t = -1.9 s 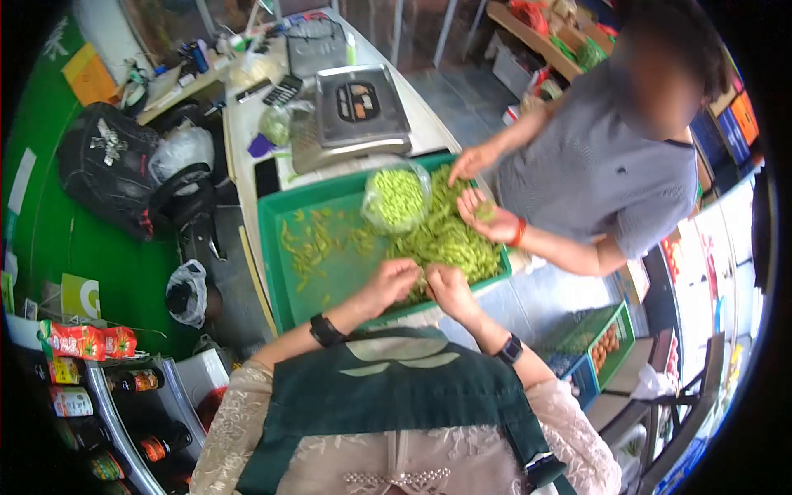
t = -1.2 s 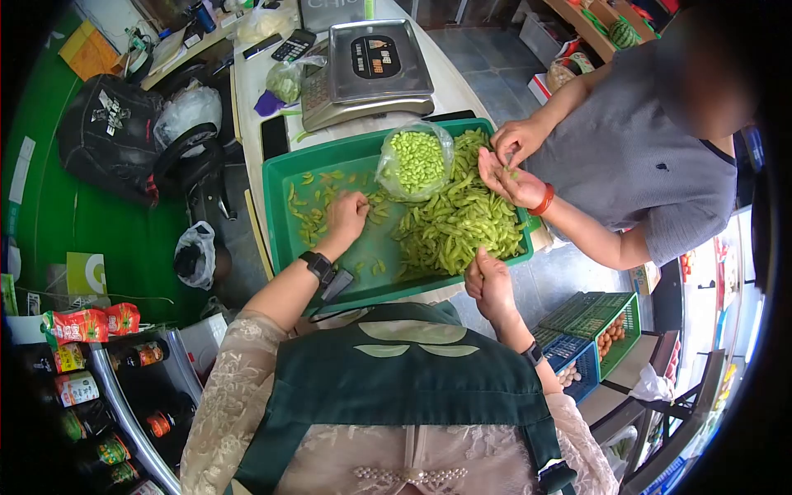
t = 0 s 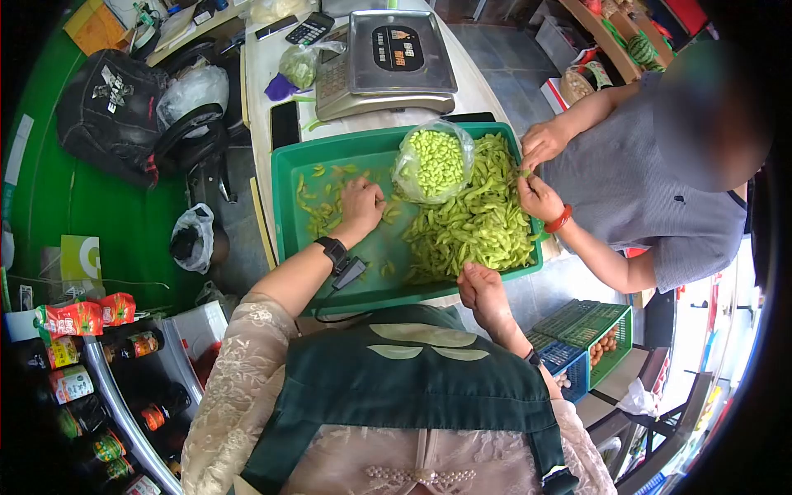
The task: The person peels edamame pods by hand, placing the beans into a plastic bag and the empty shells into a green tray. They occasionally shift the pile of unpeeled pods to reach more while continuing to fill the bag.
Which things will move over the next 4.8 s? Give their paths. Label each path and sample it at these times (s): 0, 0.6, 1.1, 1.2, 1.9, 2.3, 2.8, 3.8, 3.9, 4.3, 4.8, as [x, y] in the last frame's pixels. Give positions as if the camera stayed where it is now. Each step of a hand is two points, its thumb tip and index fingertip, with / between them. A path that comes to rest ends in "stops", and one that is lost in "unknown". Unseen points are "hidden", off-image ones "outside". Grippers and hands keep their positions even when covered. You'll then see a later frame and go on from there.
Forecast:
green edamame pod: hidden hidden hidden hidden hidden hidden [418, 242] [438, 257] stops
left hand: [384, 203]/[380, 198] [391, 221]/[389, 211] [380, 175]/[384, 165] [383, 176]/[387, 167] [338, 193]/[338, 195] [359, 193]/[355, 187] [414, 236]/[417, 233] [430, 258]/[437, 264] [430, 258]/[434, 263] [431, 263]/[428, 274] [443, 258]/[438, 266]
right hand: [470, 263]/[463, 281] [466, 261]/[461, 280] [470, 261]/[465, 280] [474, 261]/[467, 279] [449, 255]/[445, 274] [455, 260]/[449, 277] [421, 250]/[424, 253] [443, 263]/[444, 280] [449, 258]/[444, 283] [447, 256]/[446, 274] [442, 266]/[444, 276]

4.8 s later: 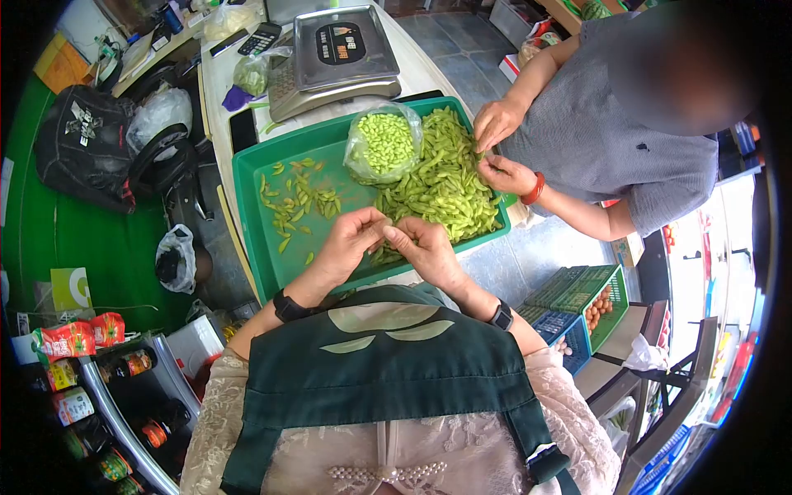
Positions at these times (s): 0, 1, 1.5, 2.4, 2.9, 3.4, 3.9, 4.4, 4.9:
green edamame pod: [387, 228] [393, 230] [407, 190] hidden hidden hidden hidden hidden hidden
green edamame pod: hidden hidden hidden hidden hidden [333, 210] [381, 221] stops
left hand: [389, 222]/[387, 232] [390, 218]/[390, 226] [407, 195]/[410, 185] [318, 193]/[318, 190] [320, 200]/[314, 199] [333, 211]/[329, 208] [371, 216]/[375, 218] [372, 220]/[375, 223] [377, 224]/[378, 226]
right hand: [390, 230]/[396, 242] [399, 224]/[401, 246] [451, 218]/[442, 220] [401, 231]/[394, 246] [394, 233]/[387, 245] [388, 228]/[384, 233] [388, 228]/[396, 227] [392, 232]/[399, 231] [391, 219]/[389, 234]

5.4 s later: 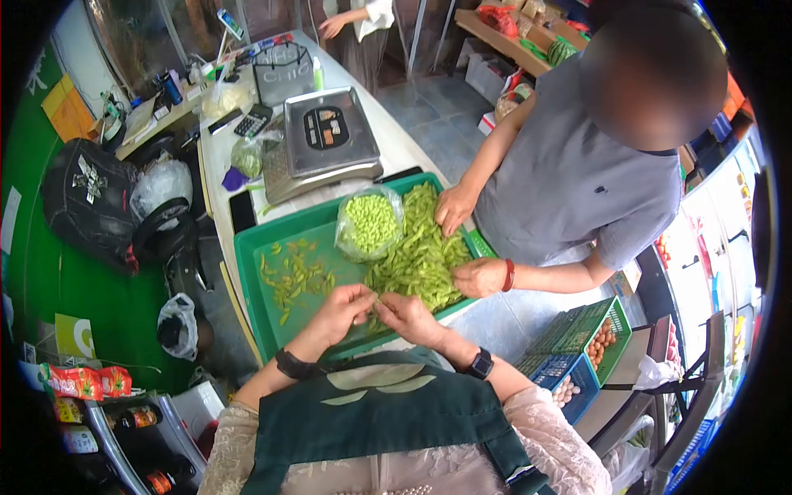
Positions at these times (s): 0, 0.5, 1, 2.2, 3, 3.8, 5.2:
green edamame pod: [375, 301] [370, 262] hidden hidden hidden hidden hidden
left hand: [374, 295]/[374, 304] [370, 266]/[372, 262] [291, 303]/[287, 307] [347, 325]/[351, 316] [347, 322]/[348, 318] [355, 305]/[360, 311] [342, 299]/[349, 282]
right hand: [380, 310]/[385, 309] [423, 293]/[414, 299] [396, 305]/[398, 323] [388, 326]/[385, 339] [379, 319]/[378, 329] [375, 310]/[376, 306] [374, 296]/[380, 292]

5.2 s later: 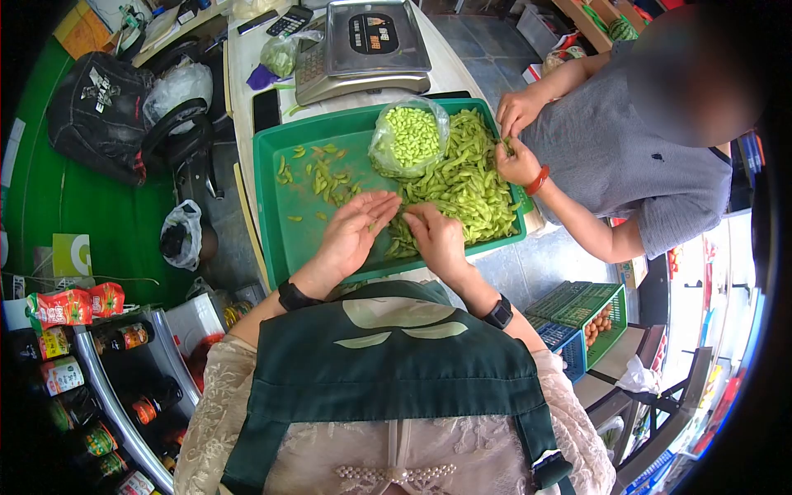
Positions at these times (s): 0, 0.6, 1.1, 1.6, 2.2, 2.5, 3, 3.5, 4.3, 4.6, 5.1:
green edamame pod: [372, 226] [386, 231] [401, 233] [395, 234] [397, 242] [400, 239] hidden hidden hidden hidden hidden
left hand: [375, 214]/[386, 195] [382, 206]/[407, 190] [395, 222]/[397, 233] [388, 231]/[389, 236] [399, 230]/[396, 238] [401, 227]/[399, 238] [352, 227]/[349, 220] [350, 239]/[347, 233] [383, 228]/[382, 226] [392, 226]/[392, 231] [389, 231]/[392, 238]
right hand: [411, 216]/[418, 213] [392, 237]/[395, 226] [402, 236]/[413, 232] [399, 235]/[411, 237] [398, 246]/[406, 245] [406, 239]/[402, 246] [441, 214]/[435, 233] [405, 224]/[398, 233] [397, 238]/[404, 228] [402, 241]/[412, 235] [403, 239]/[412, 235]

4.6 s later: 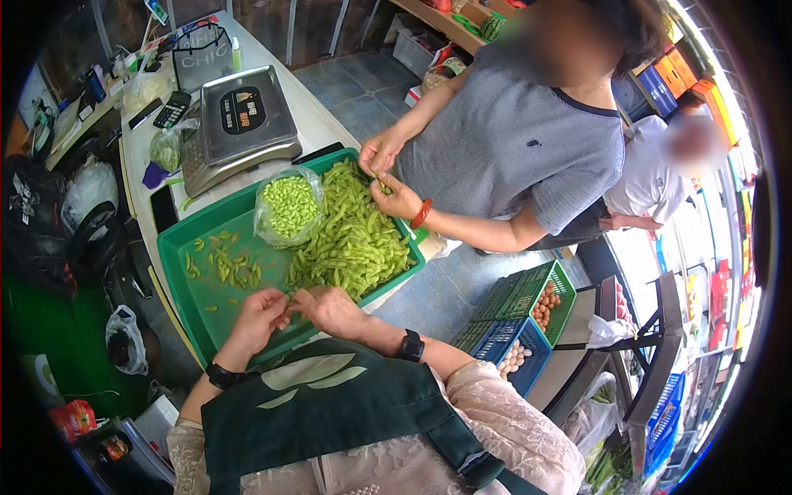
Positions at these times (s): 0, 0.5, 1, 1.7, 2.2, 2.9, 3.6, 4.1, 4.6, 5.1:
green edamame pod: hidden hidden hidden hidden hidden [274, 304] [284, 298] [285, 299] [290, 298] [295, 294]
left hand: [286, 299]/[288, 303] [283, 304]/[288, 310] [287, 299]/[289, 309] [287, 288]/[288, 297] [254, 335]/[248, 320] [269, 303]/[265, 300] [277, 298]/[281, 308] [277, 302]/[279, 307] [286, 293]/[289, 300] [288, 288]/[293, 292]
right hand: [299, 309]/[306, 302] [299, 308]/[305, 302] [297, 297]/[303, 299] [313, 287]/[309, 295] [314, 294]/[309, 304] [283, 310]/[285, 299] [295, 304]/[295, 296] [291, 287]/[291, 310] [294, 300]/[299, 303] [296, 292]/[301, 302]

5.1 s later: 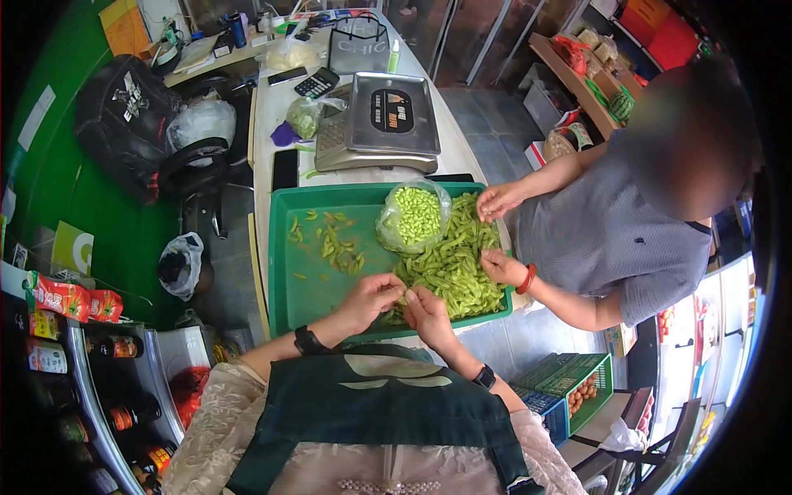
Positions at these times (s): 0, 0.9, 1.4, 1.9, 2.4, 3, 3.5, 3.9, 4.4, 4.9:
green edamame pod: hidden hidden hidden [389, 305] [401, 308] [322, 333] [344, 319] [361, 299] [367, 279] [368, 287]
left hand: [402, 288]/[404, 293] [341, 314]/[343, 308] [350, 313]/[350, 310] [390, 308]/[383, 309] [395, 304]/[397, 315] [311, 330]/[318, 331] [334, 313]/[335, 320] [358, 297]/[358, 305] [364, 281]/[366, 283] [364, 281]/[366, 287]
right hand: [407, 294]/[406, 304] [413, 290]/[404, 304] [403, 295]/[395, 304] [393, 309]/[394, 300] [409, 309]/[414, 305] [330, 335]/[332, 334] [355, 323]/[357, 321] [371, 305]/[375, 304] [375, 280]/[372, 289] [374, 286]/[375, 295]

